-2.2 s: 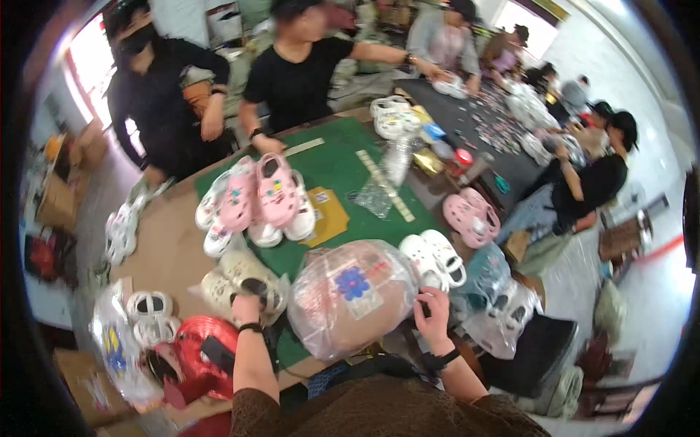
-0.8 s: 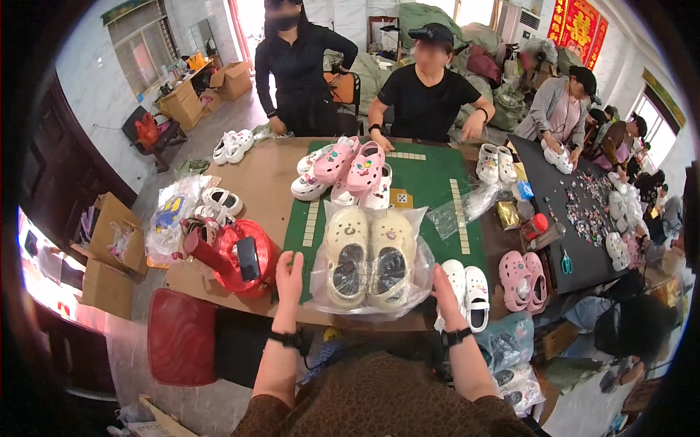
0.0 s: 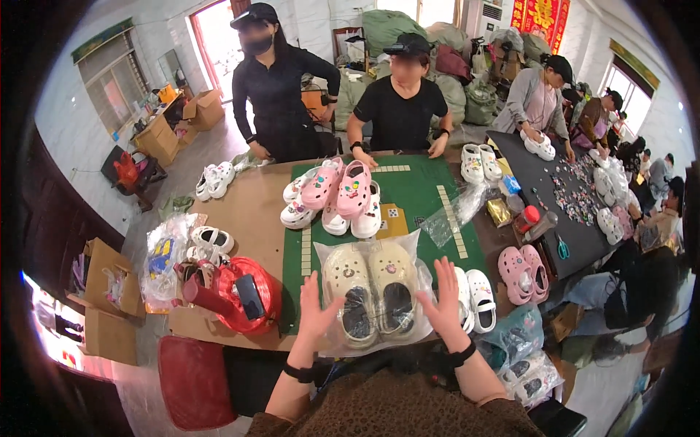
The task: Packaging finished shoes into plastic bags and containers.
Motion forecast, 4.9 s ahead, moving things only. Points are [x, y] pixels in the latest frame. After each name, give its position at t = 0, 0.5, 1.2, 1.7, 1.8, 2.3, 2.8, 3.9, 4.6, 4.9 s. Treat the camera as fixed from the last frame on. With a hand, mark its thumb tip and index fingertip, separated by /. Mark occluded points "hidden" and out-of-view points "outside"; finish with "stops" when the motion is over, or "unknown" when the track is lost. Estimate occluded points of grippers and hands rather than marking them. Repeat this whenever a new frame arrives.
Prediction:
bagged pair of beige clogs: [372, 291] [372, 291] [393, 290] [387, 289] [386, 290] [529, 316] [542, 398] [553, 399] stops
pair of white clogs with charms: [472, 299] [472, 299] [472, 299] [472, 299] [472, 299] [472, 299] [472, 299] [466, 295] [404, 271] [372, 287]
translucent plastic shoe bag: hidden hidden [462, 320] [462, 320] [462, 320] [462, 320] [462, 320] [464, 308] [418, 287] [357, 314]
left hand: [339, 300]/[312, 275] [355, 298]/[334, 263] [368, 297]/[363, 271] [345, 286]/[339, 261] [328, 285]/[327, 264] [350, 302]/[341, 277] [360, 307]/[344, 277] unknown
right hand: [418, 293]/[439, 263] [418, 285]/[438, 258] [396, 314]/[411, 310] [378, 306]/[395, 299] [377, 306]/[393, 297] [526, 338]/[529, 335] [521, 424]/[523, 423] [474, 307]/[476, 307] [433, 295]/[438, 301] [377, 326]/[390, 302]

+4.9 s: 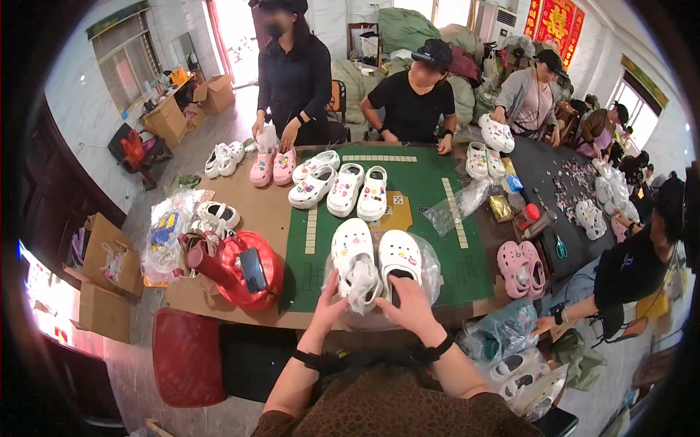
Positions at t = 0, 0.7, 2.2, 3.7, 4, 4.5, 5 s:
pair of white clogs with charms: [377, 262] [390, 257] hidden [419, 280] stops
translucent plastic shoe bag: [362, 284] [377, 278] [408, 261] [408, 209] [375, 235] [381, 242] [384, 243]
left hand: [350, 298]/[337, 271] [367, 307]/[345, 270] [324, 274]/[324, 277] [386, 297]/[368, 258] [344, 301]/[347, 287] [355, 282]/[348, 270] [326, 267]/[323, 252]
right hand: [380, 300]/[393, 278] [397, 277]/[406, 266] [455, 262]/[444, 254] [389, 271]/[374, 267] [398, 277]/[391, 260] [425, 250]/[456, 231] [425, 260]/[437, 243]

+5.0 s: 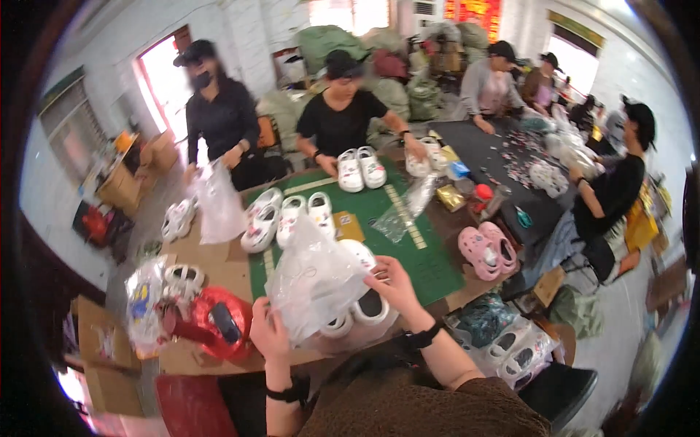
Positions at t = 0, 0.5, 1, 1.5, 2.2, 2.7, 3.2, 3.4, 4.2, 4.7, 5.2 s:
pair of white clogs with charms: [359, 293] [344, 286] [410, 286] [387, 311] [379, 310] [373, 311] [366, 318] [361, 314] [355, 311] [344, 301] [334, 304]
translucent plastic shoe bag: [314, 279] [279, 272] [291, 268] [312, 282] [304, 265] [303, 256] [312, 272] [302, 279] [313, 275] stops
left hand: [274, 312]/[267, 299] [261, 312]/[254, 303] [315, 300]/[311, 290] [335, 305]/[335, 291] [347, 315]/[352, 304] [349, 323]/[356, 310] [342, 324]/[339, 311] [363, 331]/[355, 307] [313, 297]/[329, 299] [314, 314]/[296, 306] [346, 351]/[304, 315]
right hand: [366, 279]/[376, 259] [331, 296]/[352, 286] [424, 296]/[434, 295] [413, 323]/[411, 311] [389, 321]/[402, 316] [382, 321]/[393, 318] [369, 326]/[381, 323] [366, 321]/[380, 318] [371, 313]/[381, 310] [348, 307]/[364, 303] [393, 299]/[386, 273]

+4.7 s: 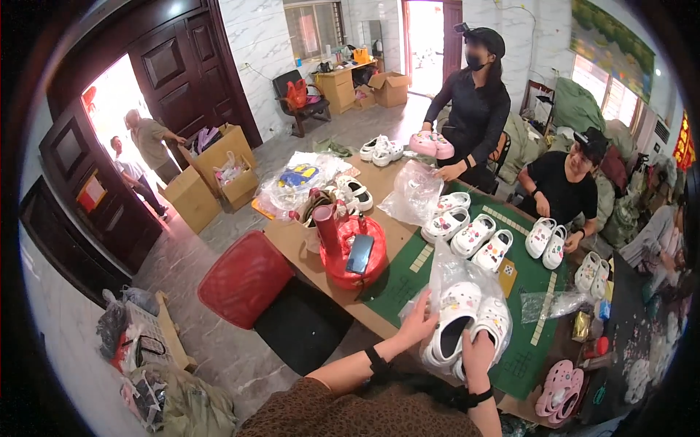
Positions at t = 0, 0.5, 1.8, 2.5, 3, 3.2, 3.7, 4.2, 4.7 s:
pair of white clogs with charms: [468, 326] [463, 321] [462, 320] [458, 318] [469, 318] [468, 318] [469, 318] [474, 317] [472, 307]
translucent plastic shoe bag: [465, 286] [468, 288] [468, 289] [465, 292] [480, 282] [478, 288] [475, 300] [475, 308] [470, 309]
left hand: [441, 313]/[431, 295] [430, 359]/[437, 307] [431, 361]/[445, 315] [430, 356]/[437, 311] [435, 355]/[443, 313] [437, 355]/[441, 316] [438, 353]/[434, 314] [449, 336]/[437, 311] [431, 342]/[424, 336]
right hand: [466, 332]/[476, 340] [497, 358]/[514, 336] [493, 332]/[497, 327] [493, 332]/[493, 330] [506, 339]/[508, 335] [496, 348]/[502, 339] [461, 373]/[499, 338] [484, 358]/[502, 348] [477, 361]/[492, 366]

